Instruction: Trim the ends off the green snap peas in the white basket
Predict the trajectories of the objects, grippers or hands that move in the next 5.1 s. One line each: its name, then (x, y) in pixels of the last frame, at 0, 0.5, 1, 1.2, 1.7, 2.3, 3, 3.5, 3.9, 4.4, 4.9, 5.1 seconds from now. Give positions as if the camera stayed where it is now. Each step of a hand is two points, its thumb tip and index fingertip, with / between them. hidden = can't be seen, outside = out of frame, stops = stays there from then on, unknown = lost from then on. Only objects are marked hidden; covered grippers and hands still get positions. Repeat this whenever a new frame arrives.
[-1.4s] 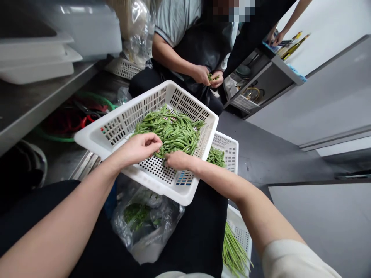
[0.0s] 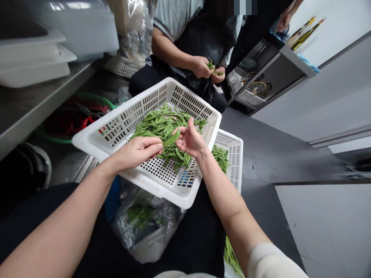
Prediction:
handful of green snap peas: (172, 140) (163, 144) (174, 147) (176, 148) (173, 139) (163, 145) (176, 140) (182, 137) (169, 149) (187, 132) (182, 136) (180, 137)
bunch of pea end trimmings: hidden hidden (142, 143) hidden hidden hidden hidden hidden hidden hidden (118, 138) (126, 141)
left hand: (166, 148)/(156, 157) (161, 141)/(157, 150) (150, 139)/(151, 142) (148, 135)/(147, 142) (161, 153)/(155, 155) (156, 143)/(155, 150) (155, 147)/(153, 152) (166, 143)/(161, 154) (162, 145)/(152, 155) (149, 132)/(143, 137) (129, 132)/(125, 128) (137, 131)/(135, 136)
right hand: (178, 120)/(171, 137) (165, 142)/(166, 143) (178, 166)/(177, 166) (172, 157)/(173, 156) (164, 137)/(170, 137) (159, 146)/(163, 147) (164, 139)/(171, 140) (175, 127)/(178, 134) (165, 155)/(164, 158) (185, 124)/(184, 124) (154, 170)/(155, 167) (155, 152)/(161, 151)

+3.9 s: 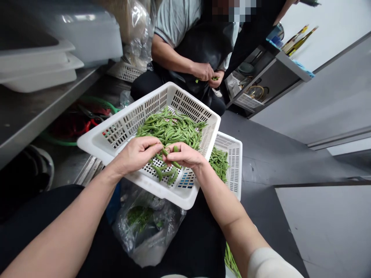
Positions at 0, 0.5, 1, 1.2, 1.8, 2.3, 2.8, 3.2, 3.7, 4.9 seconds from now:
handful of green snap peas: (170, 151) (187, 134) (182, 138) (181, 139) (175, 144) (169, 149) (168, 146) (174, 142) hidden (174, 144)
bunch of pea end trimmings: hidden hidden (122, 140) (129, 142) (155, 152) (150, 150) (145, 147) (140, 145) (123, 141) hidden
left hand: (164, 146)/(154, 156) (151, 134)/(146, 139) (133, 134)/(129, 130) (140, 133)/(138, 138) (162, 153)/(160, 160) (157, 151)/(153, 158) (164, 142)/(152, 153) (153, 133)/(143, 144) (133, 136)/(133, 132) (152, 138)/(147, 147)
right hand: (167, 156)/(165, 160) (185, 127)/(184, 126) (154, 172)/(155, 169) (156, 154)/(161, 153) (164, 132)/(173, 142) (161, 142)/(160, 146) (156, 154)/(162, 149) (167, 138)/(163, 143) (143, 161)/(141, 162) (163, 151)/(165, 148)

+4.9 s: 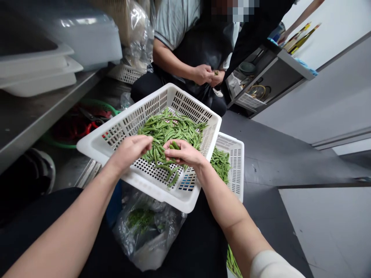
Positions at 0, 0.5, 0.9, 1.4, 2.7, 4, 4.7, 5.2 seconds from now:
handful of green snap peas: (174, 146) (166, 148) (179, 143) (168, 149) (169, 152) hidden (166, 155) (170, 152)
bunch of pea end trimmings: hidden hidden (142, 145) hidden hidden hidden (142, 222) (142, 222)
left hand: (152, 141)/(146, 150) (162, 138)/(154, 149) (146, 131)/(145, 139) (149, 144)/(149, 141) (169, 148)/(157, 158) unknown
right hand: (163, 153)/(166, 150) (153, 149)/(159, 154) (170, 134)/(172, 135) (161, 156)/(164, 155) (158, 161)/(167, 159) (172, 180)/(167, 174) (163, 150)/(166, 149) (167, 143)/(172, 143)

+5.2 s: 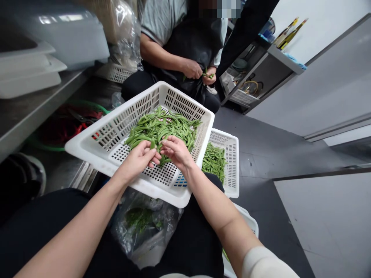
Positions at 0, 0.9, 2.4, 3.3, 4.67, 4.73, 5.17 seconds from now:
handful of green snap peas: (162, 149) (161, 152) (160, 152) (174, 158) hidden hidden (167, 145)
left hand: (162, 151)/(156, 150) (156, 161)/(154, 166) (163, 160)/(154, 167) (143, 146)/(139, 154) unknown
right hand: (159, 141)/(164, 140) (163, 154)/(153, 149) (159, 144)/(163, 146) (161, 147)/(155, 139) (148, 157)/(149, 152) (149, 156)/(150, 152) (157, 144)/(166, 146)

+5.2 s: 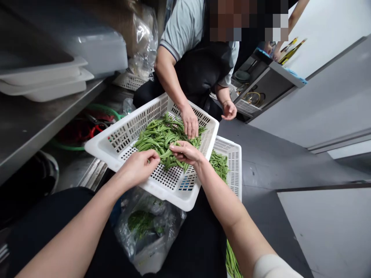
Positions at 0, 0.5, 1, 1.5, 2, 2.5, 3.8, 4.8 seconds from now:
handful of green snap peas: (176, 148) (171, 155) (176, 159) (168, 150) (171, 145) hidden (167, 157) (164, 151)
left hand: (157, 159)/(157, 165) (164, 167)/(160, 174) (153, 145)/(150, 154) (166, 143)/(155, 152) (159, 147)/(149, 163) (136, 238)/(149, 232) (166, 157)/(160, 162) (155, 144)/(155, 145)
right hand: (168, 147)/(175, 149) (161, 149)/(160, 149) (170, 155)/(163, 157) (161, 150)/(163, 157) (169, 130)/(166, 136) (156, 157)/(157, 155) (157, 165)/(164, 167) (158, 155)/(156, 152)

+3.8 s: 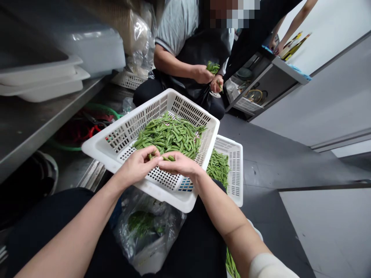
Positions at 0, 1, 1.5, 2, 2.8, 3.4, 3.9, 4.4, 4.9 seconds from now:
handful of green snap peas: (165, 158) (163, 152) (216, 145) hidden hidden hidden hidden hidden hidden
green snap pea pod: hidden hidden hidden hidden (157, 158) (175, 147) (170, 163) (165, 136) hidden
left hand: (164, 158)/(157, 163) (153, 144)/(152, 146) (166, 191)/(164, 196) (150, 241)/(152, 241) (153, 158)/(150, 166) (156, 158)/(156, 163) (162, 154)/(155, 163) (136, 134)/(138, 138) (142, 148)/(145, 154)
right hand: (155, 167)/(162, 168) (156, 156)/(154, 153) (206, 138)/(204, 135) (211, 145)/(210, 143) (158, 159)/(159, 161) (173, 138)/(177, 141) (162, 156)/(166, 161) (162, 127)/(161, 128) (151, 144)/(164, 145)

